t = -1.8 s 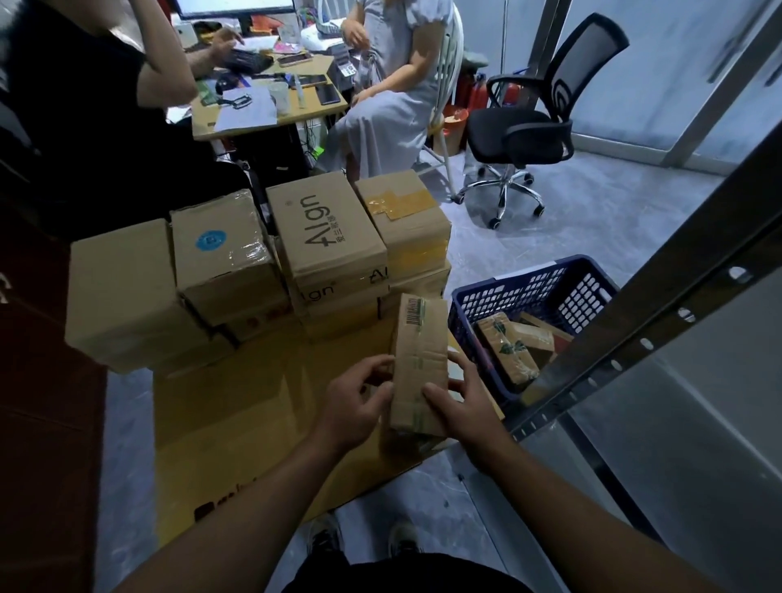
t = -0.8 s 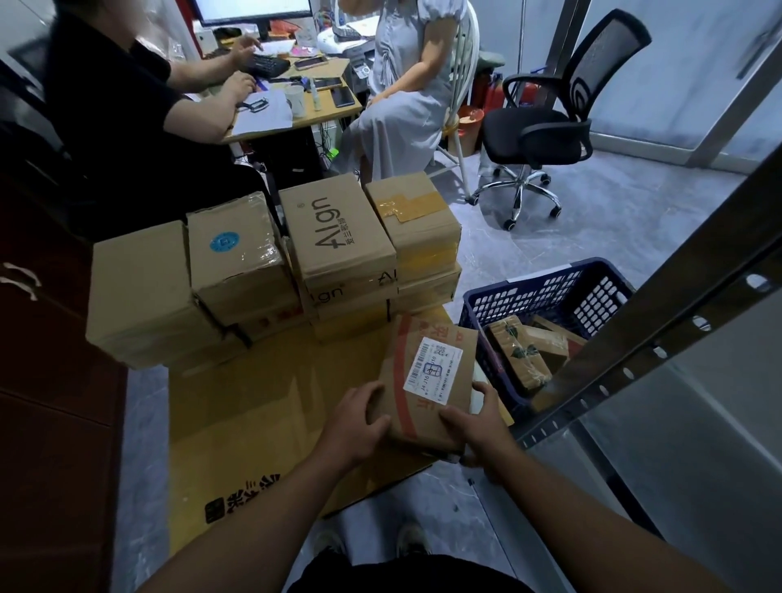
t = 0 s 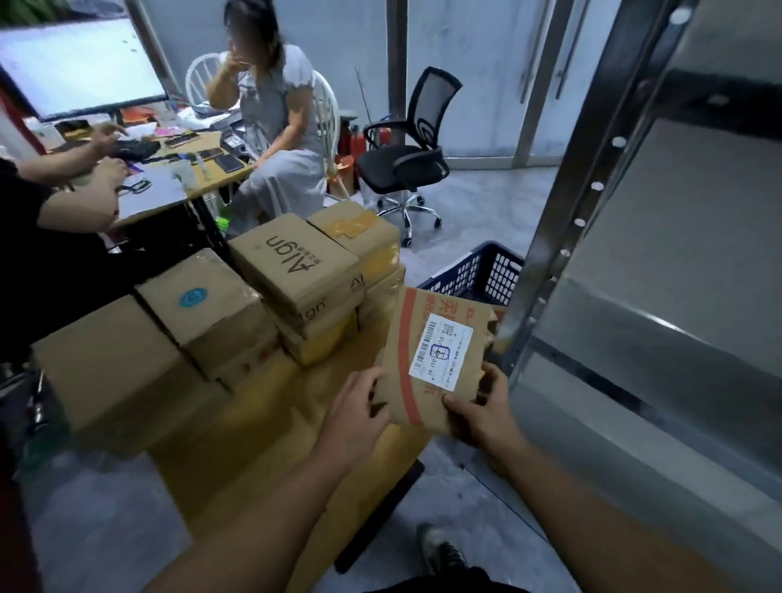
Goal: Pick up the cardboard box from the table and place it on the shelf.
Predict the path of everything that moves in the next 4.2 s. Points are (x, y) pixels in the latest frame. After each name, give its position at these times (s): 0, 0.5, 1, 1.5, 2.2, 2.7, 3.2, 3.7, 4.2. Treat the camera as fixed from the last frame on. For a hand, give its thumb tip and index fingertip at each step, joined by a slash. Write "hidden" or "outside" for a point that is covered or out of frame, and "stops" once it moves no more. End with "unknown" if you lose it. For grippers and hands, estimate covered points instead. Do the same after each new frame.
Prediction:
cardboard box with red stripe: (436, 359) (577, 494) hidden hidden hidden hidden hidden hidden hidden
left hand: (390, 403)/(388, 369) (439, 432)/(448, 403) outside unknown
right hand: (444, 403)/(475, 369) (573, 515)/(643, 484) outside unknown

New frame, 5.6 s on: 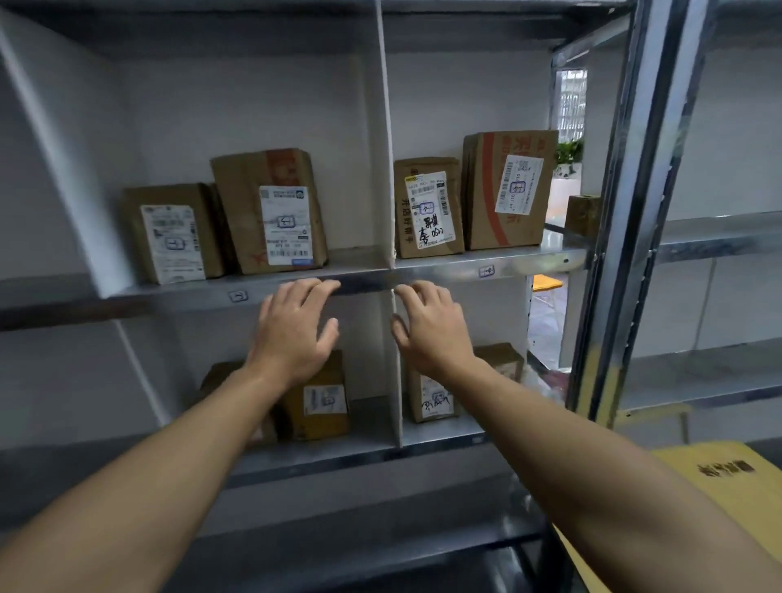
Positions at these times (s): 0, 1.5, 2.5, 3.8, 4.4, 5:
left hand: (337, 318)/(334, 281) outside unknown
right hand: (392, 313)/(396, 286) outside unknown

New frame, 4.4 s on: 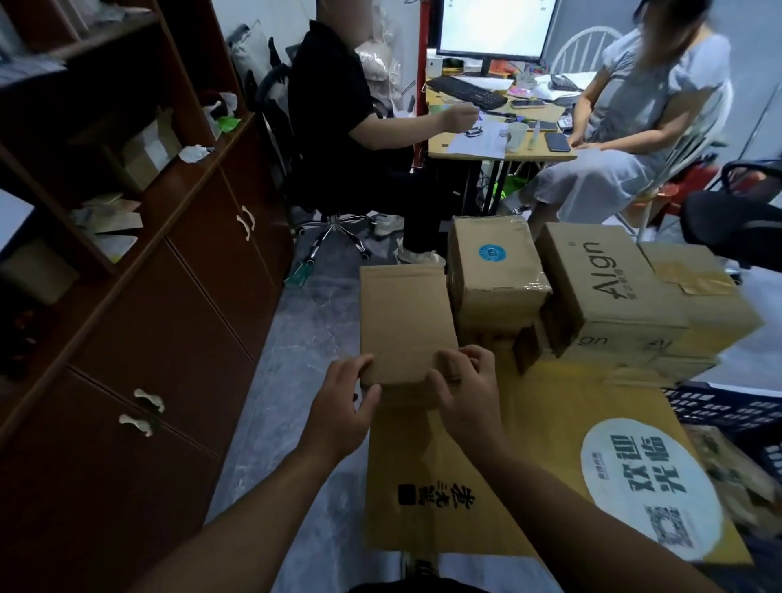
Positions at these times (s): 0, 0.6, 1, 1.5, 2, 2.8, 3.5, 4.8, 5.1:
plain cardboard box with white label: (407, 328) (430, 436) (450, 433) (513, 432) (556, 442) (594, 463) (658, 465) outside outside
left hand: (378, 383)/(371, 353) (384, 491)/(384, 458) (392, 461)/(389, 434) (485, 461)/(474, 424) (510, 465)/(484, 428) (551, 484)/(531, 439) (584, 474)/(588, 433) outside outside
right hand: (431, 374)/(441, 351) (457, 486)/(472, 454) (488, 483)/(497, 445) (535, 444)/(551, 400) (610, 464)/(597, 430) (595, 483)/(618, 447) (644, 499)/(699, 474) outside outside

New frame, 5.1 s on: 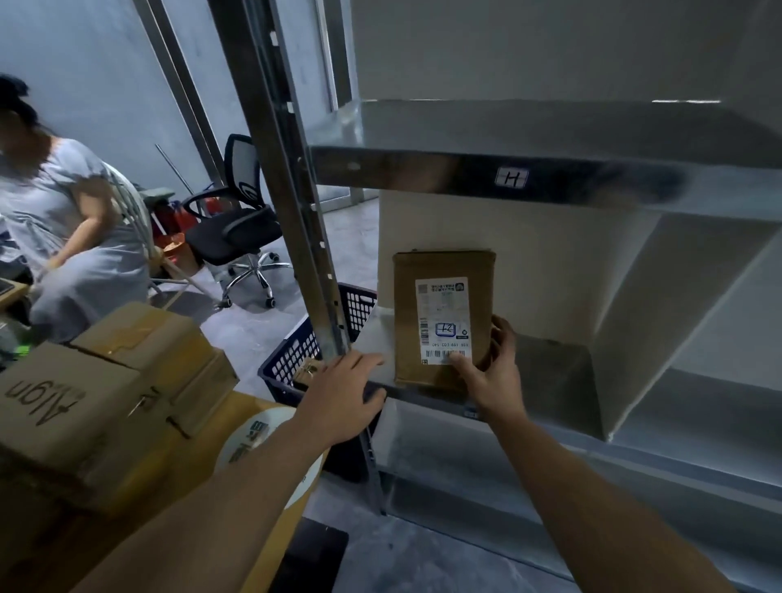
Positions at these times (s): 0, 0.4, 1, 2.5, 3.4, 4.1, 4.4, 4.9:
plain cardboard box with white label: (444, 320) (437, 310) (421, 304) (382, 342) stops
left hand: (383, 386)/(384, 356) (378, 395)/(377, 369) (357, 388)/(355, 361) outside outside outside outside outside
right hand: (449, 353)/(488, 316) (435, 361)/(476, 319) (426, 350)/(461, 314) (146, 577)/(160, 531) outside outside outside outside

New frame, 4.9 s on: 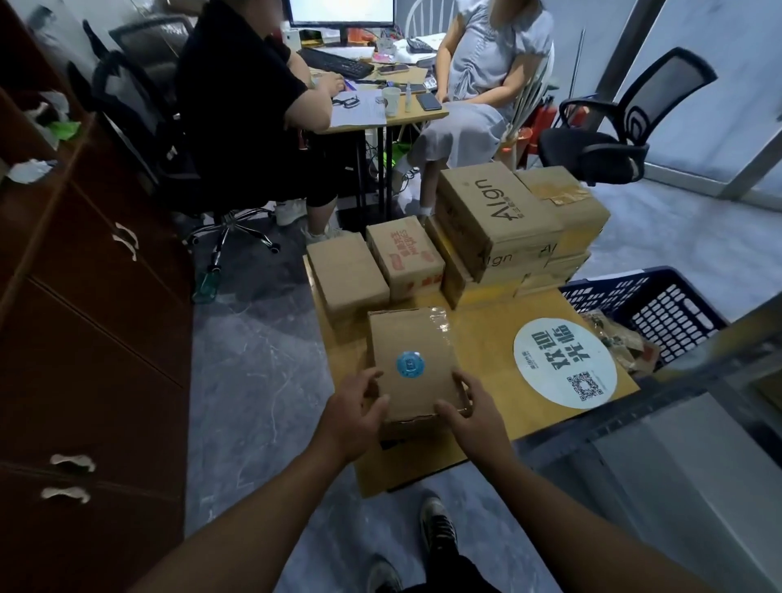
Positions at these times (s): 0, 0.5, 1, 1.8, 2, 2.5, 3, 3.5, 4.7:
cardboard box with round blue sticker: (414, 367) (410, 367) (417, 331) (421, 325) (426, 343) (421, 346) (421, 384) (463, 354) outside
left hand: (387, 391)/(381, 365) (396, 371)/(372, 341) (395, 340)/(366, 309) (396, 332)/(380, 308) (400, 339)/(373, 305) (402, 370)/(364, 320) (408, 427)/(378, 364) (439, 396)/(416, 332) outside
right hand: (436, 401)/(452, 368) (436, 359)/(448, 344) (454, 323)/(455, 304) (464, 320)/(468, 296) (461, 327)/(474, 300) (464, 341)/(460, 332) (434, 398)/(456, 375) (468, 380)/(507, 347) outside

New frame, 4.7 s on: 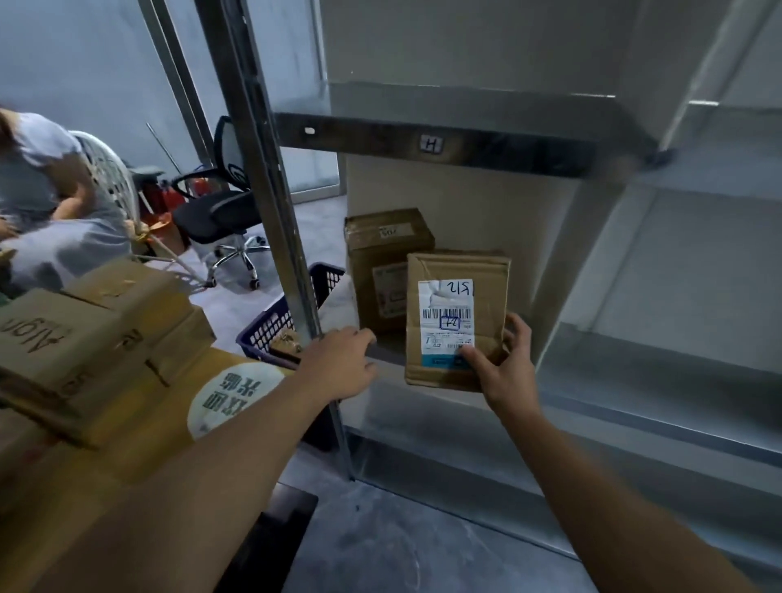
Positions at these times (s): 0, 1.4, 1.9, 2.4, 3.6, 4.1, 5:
cardboard box with round blue sticker: (456, 320) (451, 279) (462, 270) (465, 273) (428, 304) hidden hidden
left hand: (378, 360)/(375, 337) (367, 328)/(372, 298) (382, 325)/(383, 296) (384, 327)/(381, 299) (126, 465)/(118, 429) outside (21, 377)/(2, 367)
right hand: (463, 346)/(503, 310) (461, 319)/(498, 299) (465, 311)/(501, 287) (465, 317)/(496, 292) (221, 447)/(237, 419) (64, 418)/(81, 390) (79, 330)/(94, 322)

